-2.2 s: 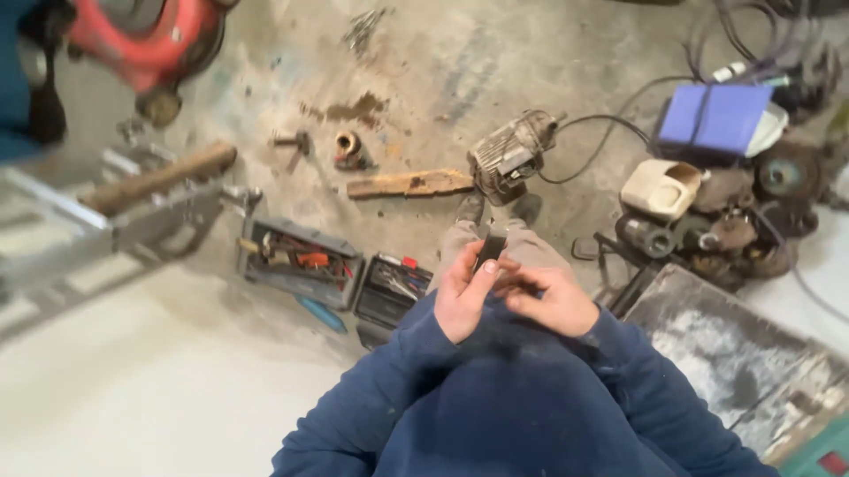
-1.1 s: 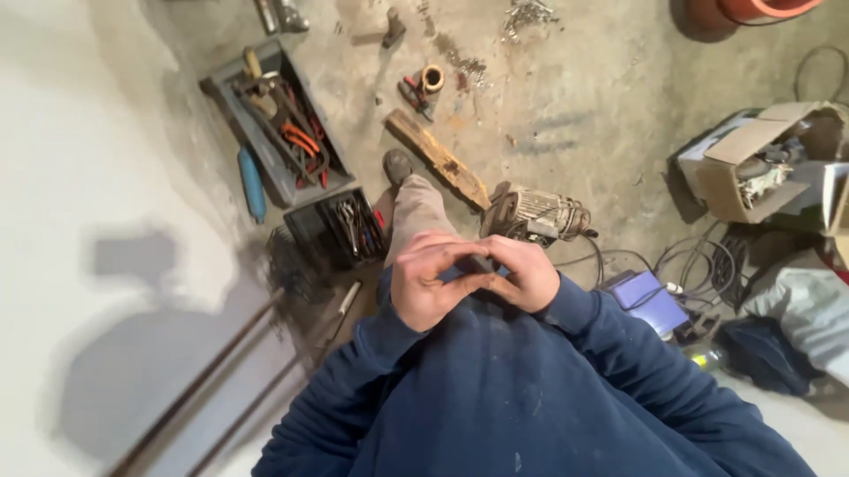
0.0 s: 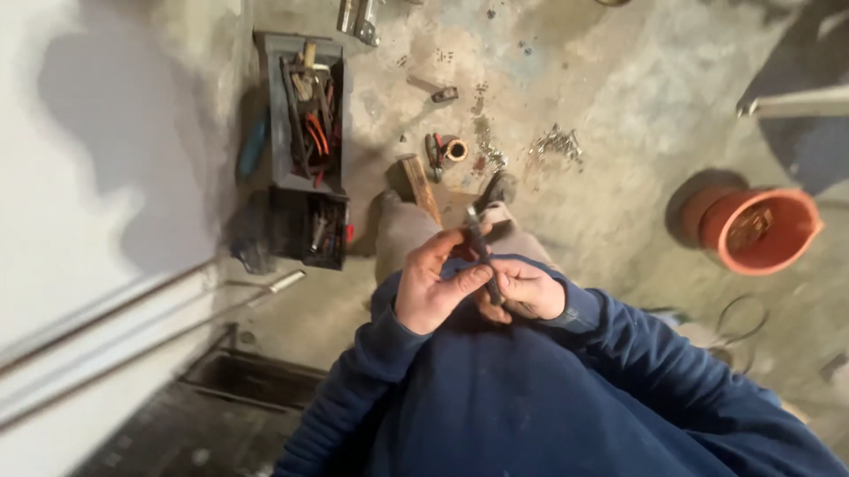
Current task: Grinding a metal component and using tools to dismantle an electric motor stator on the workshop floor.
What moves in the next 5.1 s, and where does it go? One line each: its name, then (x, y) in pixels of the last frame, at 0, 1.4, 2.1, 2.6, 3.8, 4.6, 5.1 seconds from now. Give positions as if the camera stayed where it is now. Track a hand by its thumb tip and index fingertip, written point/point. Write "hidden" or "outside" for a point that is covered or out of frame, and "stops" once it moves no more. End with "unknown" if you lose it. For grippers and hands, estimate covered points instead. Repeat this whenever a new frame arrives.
dark steel chisel: (483, 257) (415, 276) (443, 175) hidden (470, 155) (482, 173) (481, 175)
copper-wound motor stator: (455, 151) (455, 151) (460, 146) (470, 159) (473, 174) (476, 187) (477, 187)
left hand: (489, 271)/(485, 233) (419, 284)/(441, 250) (449, 174)/(447, 174) (432, 159)/(435, 158) (473, 157)/(477, 152) (483, 176)/(490, 174) (483, 177)/(488, 174)
right hand: (504, 268)/(473, 280) (429, 281)/(428, 303) (459, 166)/(470, 136) (463, 169)/(480, 149) (462, 179)/(483, 176) (464, 191)/(488, 185) (465, 190)/(487, 184)

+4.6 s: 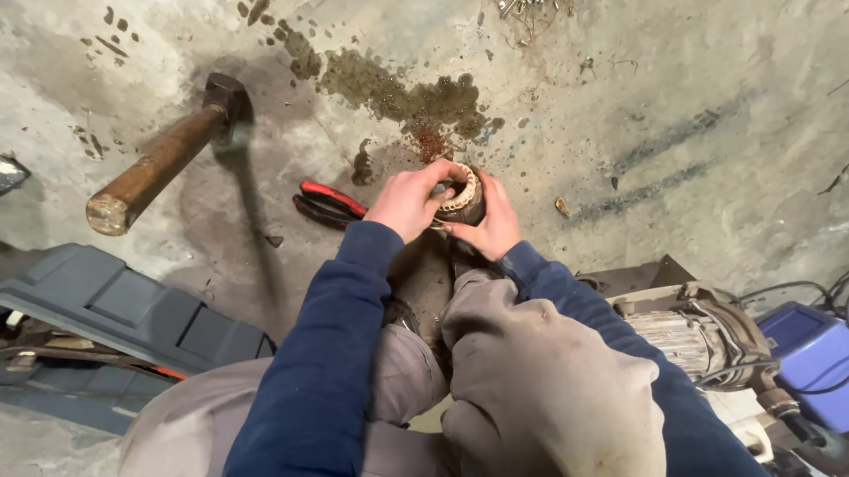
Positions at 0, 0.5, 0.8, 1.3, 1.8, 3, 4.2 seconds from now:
dark steel chisel: (442, 189) (447, 185) (435, 186) (451, 187) (449, 186) hidden (462, 173)
wooden-handled club hammer: (176, 148) (176, 148) (176, 148) (176, 148) (176, 148) (174, 108) (561, 156)
left hand: (451, 192)/(460, 173) (454, 187)/(457, 167) (447, 188)/(449, 173) (461, 189)/(462, 178) (453, 194)/(454, 179) (469, 169)/(458, 145) (470, 177)/(464, 167)
right hand: (446, 229)/(479, 167) (447, 226)/(475, 165) (443, 219)/(472, 161) (455, 231)/(481, 177) (454, 180)/(448, 169) (210, 171)/(197, 159) (567, 234)/(583, 200)

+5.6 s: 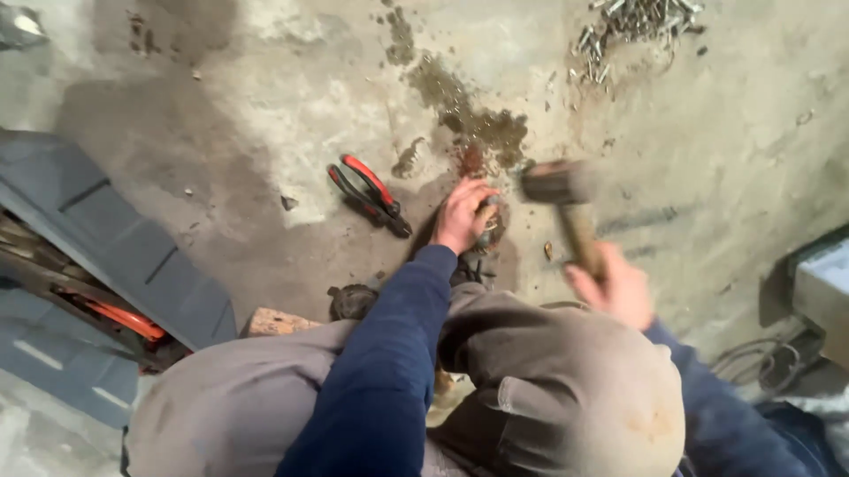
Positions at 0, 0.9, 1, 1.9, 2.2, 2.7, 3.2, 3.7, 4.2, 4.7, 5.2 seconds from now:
dark steel chisel: (491, 201) (490, 201) (490, 201) (483, 217) (479, 209) (482, 215) (475, 208) (505, 213) (532, 244) (533, 249) (536, 229)
copper-wound motor stator: (488, 225) (480, 220) (484, 222) (484, 241) (481, 229) (484, 235) (471, 220) (486, 214) (509, 232) (513, 238) (518, 225)
wooden-handled club hammer: (570, 216) (530, 218) (573, 208) (542, 238) (763, 229) (577, 220) (564, 172) stops
left hand: (490, 205)/(494, 190) (482, 202)/(485, 184) (493, 202)/(490, 188) (491, 212)/(487, 196) (489, 208)/(487, 192) (496, 214)/(492, 201) (497, 241)/(446, 214) (504, 232)/(460, 192) (506, 258)/(498, 205) (504, 265)/(514, 204) (512, 257)/(509, 194)
right hand: (571, 265)/(586, 244) (543, 269)/(557, 257) (570, 257)/(583, 255) (543, 284)/(559, 271) (718, 239)/(708, 264) (561, 264)/(557, 262) (566, 195)/(582, 185) (504, 213)/(527, 216) (524, 258)/(534, 256) (531, 266)/(539, 254) (527, 258)/(538, 216)

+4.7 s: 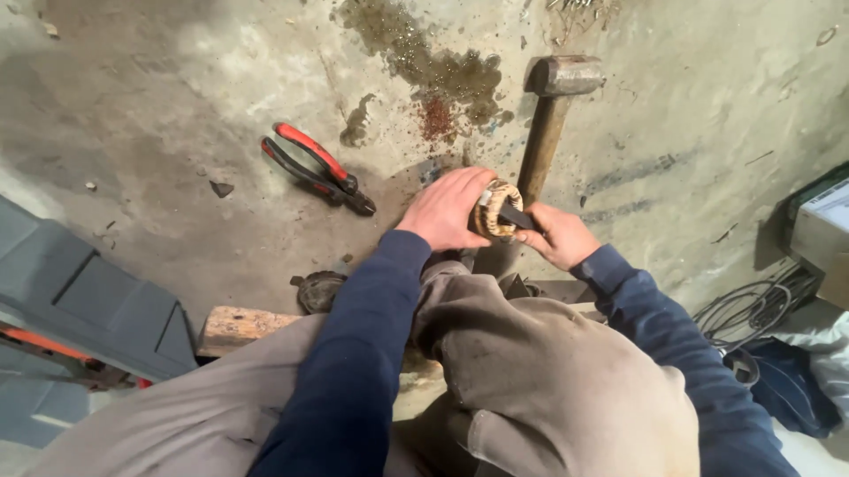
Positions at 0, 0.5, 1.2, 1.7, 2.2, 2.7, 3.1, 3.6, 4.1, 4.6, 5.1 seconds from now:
dark steel chisel: (519, 219) (521, 195) (476, 220) (485, 224) (488, 224) (489, 221) (488, 226) (529, 226) (466, 201) (479, 189) (494, 190)
copper-wound motor stator: (494, 211) (499, 194) (461, 211) (462, 202) (467, 203) (471, 197) (473, 201) (449, 195) (413, 206) (429, 196) (452, 172)
left hand: (486, 242)/(493, 169) (494, 232)/(487, 157) (466, 253)/(448, 171) (455, 232)/(452, 165) (457, 240)/(459, 169) (458, 232)/(454, 166) (454, 230)/(457, 162) (458, 232)/(428, 170) (435, 227)/(381, 192) (434, 234)/(414, 161) (460, 212)/(439, 129)
right hand: (517, 240)/(526, 224) (512, 232)/(523, 180) (465, 238)/(472, 231) (475, 236)/(479, 225) (478, 233)/(480, 233) (480, 233)/(489, 242) (478, 243)/(482, 242) (521, 244)/(530, 227) (478, 214)/(477, 197) (496, 200)/(495, 189) (510, 200)/(506, 190)

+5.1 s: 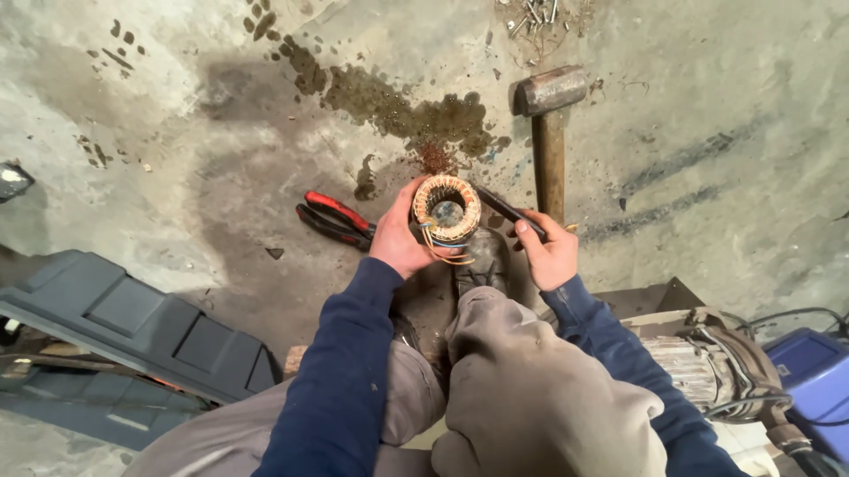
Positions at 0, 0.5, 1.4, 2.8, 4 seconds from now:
dark steel chisel: (511, 213) (513, 211) (471, 239) (450, 196) (458, 188)
wooden-handled club hammer: (549, 139) (549, 139) (549, 139) (549, 139) (557, 166)
left hand: (459, 247)/(427, 176) (456, 246)/(427, 180) (466, 249)/(424, 203) (465, 220)/(455, 172) (465, 188)/(450, 173)
right hand: (520, 223)/(517, 213) (522, 221)/(521, 210) (486, 257)/(475, 236) (441, 206)/(456, 186) (570, 212)/(577, 165)

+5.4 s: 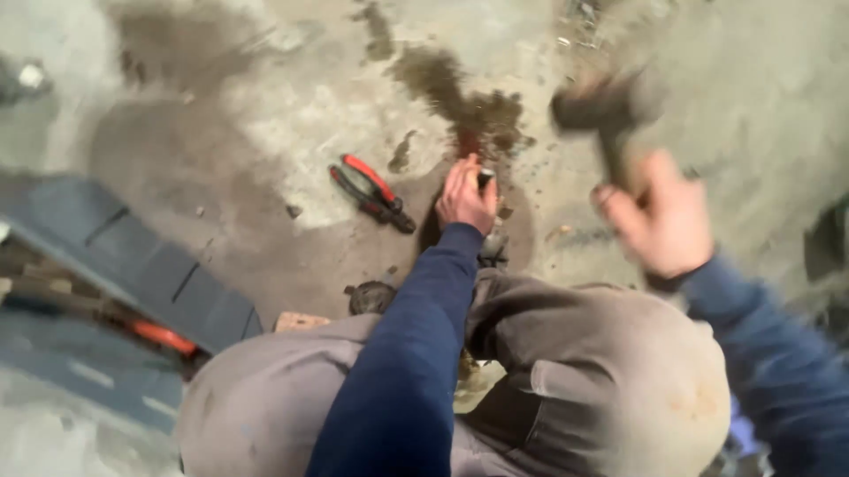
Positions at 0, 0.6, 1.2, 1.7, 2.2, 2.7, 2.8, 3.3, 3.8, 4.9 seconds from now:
dark steel chisel: (484, 179) (482, 182) (480, 183) (466, 204) (465, 202) (509, 164) (526, 131) (534, 200) (499, 216) (473, 201)
copper-wound motor stator: hidden (489, 210) (478, 207) (468, 205) (464, 207) (469, 210) (468, 209) (475, 217) (466, 211) (468, 213)
wooden-handled club hammer: (613, 139) (782, 131) (707, 140) (578, 166) (572, 172) stops
left hand: (492, 189)/(479, 173) (488, 179)/(475, 170) (492, 185)/(481, 180) (490, 211)/(464, 182) (491, 228)/(436, 186) (489, 224)/(445, 186) (487, 227)/(442, 188) (488, 241)/(455, 189) (475, 238)/(448, 180) (474, 240)/(456, 165)
right hand: (599, 192)/(625, 172) (722, 115)/(722, 115) (628, 184)/(624, 185) (565, 186)/(571, 183) (477, 210)/(485, 167) (524, 175)/(530, 166) (549, 146)/(551, 136) (557, 197)/(555, 194) (515, 229)/(519, 216) (480, 213)/(484, 203)

